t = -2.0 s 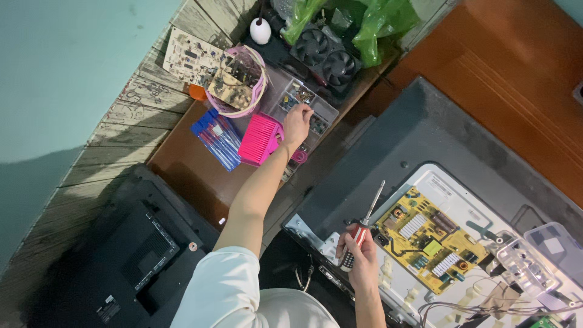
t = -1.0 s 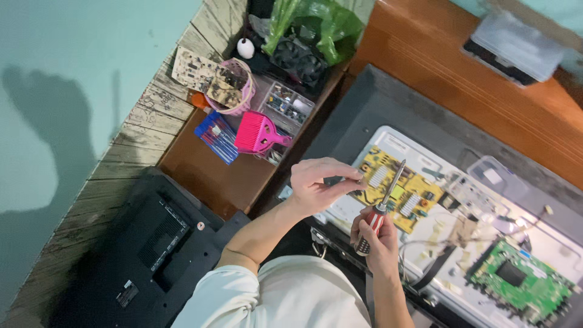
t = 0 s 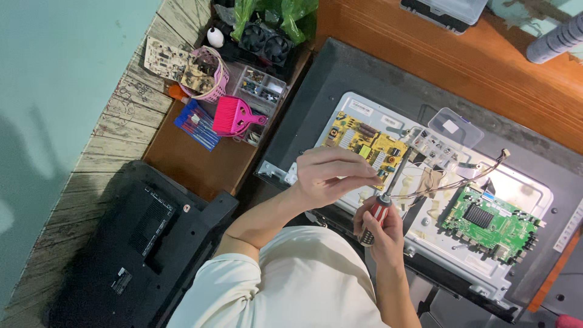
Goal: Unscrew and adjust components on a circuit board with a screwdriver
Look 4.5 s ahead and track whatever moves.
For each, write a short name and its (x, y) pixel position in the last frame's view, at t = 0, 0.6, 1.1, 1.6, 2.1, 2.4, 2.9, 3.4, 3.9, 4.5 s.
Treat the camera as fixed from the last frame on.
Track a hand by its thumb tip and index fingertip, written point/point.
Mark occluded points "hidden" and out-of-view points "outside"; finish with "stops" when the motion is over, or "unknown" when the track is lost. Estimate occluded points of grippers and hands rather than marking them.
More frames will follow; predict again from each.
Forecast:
red-handled screwdriver: (382, 204) (379, 206) (383, 203) (383, 202) (382, 201) (383, 200) (382, 199) (372, 195) (367, 165) (323, 140)
small electronic component: (380, 184) (377, 186) (379, 179) (387, 182) (384, 184) (383, 182) (379, 172) (368, 171) (345, 163) (299, 130)
left hand: (375, 178)/(375, 175) (372, 186)/(372, 182) (378, 181)/(381, 173) (382, 185)/(385, 179) (384, 188)/(383, 178) (382, 186)/(381, 176) (376, 175)/(377, 169) (369, 170)/(370, 165) (341, 164)/(344, 160) (295, 132)/(297, 129)
right hand: (365, 213)/(365, 204) (362, 216)/(362, 206) (365, 213)/(364, 205) (364, 212)/(363, 205) (364, 210)/(363, 203) (364, 211)/(363, 203) (363, 210)/(363, 202) (355, 207)/(355, 201) (352, 172)/(350, 174) (312, 144)/(311, 147)

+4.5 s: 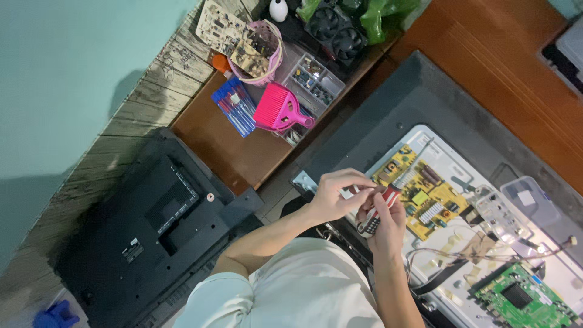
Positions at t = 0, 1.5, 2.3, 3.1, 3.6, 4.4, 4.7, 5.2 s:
red-handled screwdriver: (392, 193) (359, 143) (365, 142) (362, 137) (361, 136) (371, 155) (388, 165) (449, 232)
small dark electronic component: hidden hidden hidden (327, 102) (319, 115) (335, 129) (353, 135) (403, 196)
left hand: (372, 190)/(374, 186) (316, 88)/(314, 90) (318, 87)/(317, 91) (326, 103)/(323, 94) (320, 119)/(322, 109) (333, 131)/(339, 126) (349, 139)/(352, 131) (400, 195)/(402, 192)
right hand: (379, 195)/(374, 195) (343, 145)/(342, 151) (349, 144)/(348, 149) (346, 141)/(345, 143) (341, 140)/(341, 142) (351, 158)/(351, 159) (367, 168)/(366, 169) (422, 222)/(413, 219)

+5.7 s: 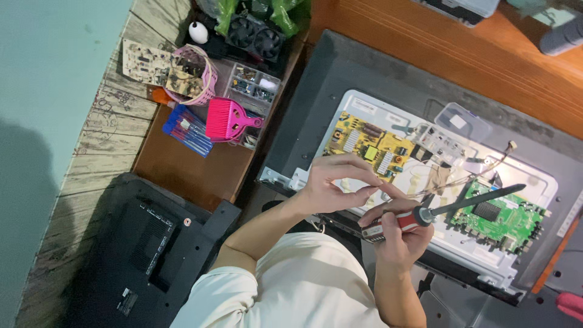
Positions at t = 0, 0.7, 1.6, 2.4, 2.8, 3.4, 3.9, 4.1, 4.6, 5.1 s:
red-handled screwdriver: (419, 217) (452, 232) (447, 213) (387, 188) (355, 171) (309, 147) (294, 131) (291, 129) (286, 124) (300, 119)
small dark electronic component: (380, 186) (403, 207) (408, 206) hidden hidden hidden hidden hidden hidden hidden
left hand: (376, 186)/(378, 182) (405, 206)/(407, 203) (408, 210)/(409, 202) (368, 163)/(378, 169) (347, 156)/(350, 166) (309, 140)/(306, 148) (289, 125)/(290, 131) (288, 124)/(287, 130) (260, 102)/(270, 105) (250, 97)/(260, 95)
right hand: (387, 214)/(383, 208) (418, 232)/(417, 229) (418, 217)/(413, 212) (366, 184)/(369, 185) (345, 172)/(353, 180) (303, 150)/(312, 155) (285, 133)/(294, 137) (280, 132)/(290, 136) (276, 132)/(279, 130) (289, 129)/(292, 128)

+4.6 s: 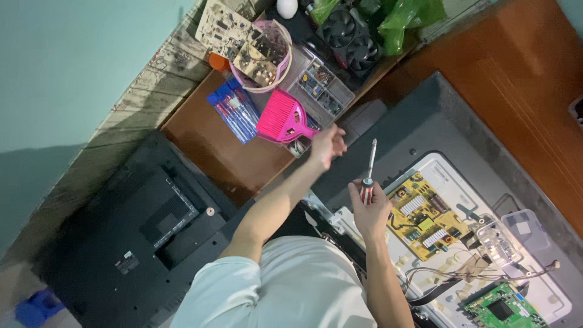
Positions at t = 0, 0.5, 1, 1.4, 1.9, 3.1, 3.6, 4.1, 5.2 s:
red-handled screwdriver: (367, 184) (382, 182) (382, 181) (381, 186) (376, 214) (445, 296) (482, 327) outside outside
clear screw box with open lid: (512, 238) (512, 238) (512, 238) (512, 238) (512, 238) (512, 238) (512, 238) (500, 229) (511, 238)
left hand: (333, 126)/(342, 134) (314, 102)/(325, 102) (303, 98)/(318, 103) (315, 97)/(322, 103) (377, 169)/(378, 167) (464, 261)/(473, 254) (507, 259)/(515, 257) (493, 239)/(488, 239) (508, 248)/(511, 245)
right hand: (352, 187)/(356, 187) (365, 186)/(367, 186) (366, 184)/(368, 183) (365, 191)/(370, 189) (360, 219)/(362, 216) (428, 298)/(428, 291) (470, 323)/(468, 317) outside/(474, 323) outside

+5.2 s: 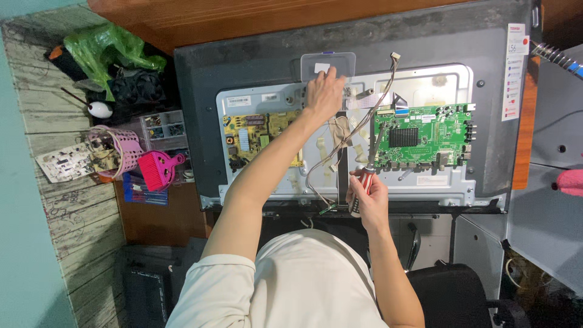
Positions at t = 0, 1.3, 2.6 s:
red-handled screwdriver: (368, 173) (382, 174) (357, 195)
left hand: (339, 90)/(339, 85) (340, 80)/(346, 87) (341, 143)/(338, 143)
right hand: (352, 178)/(351, 175) (366, 178)/(366, 175) (349, 204)/(345, 194)

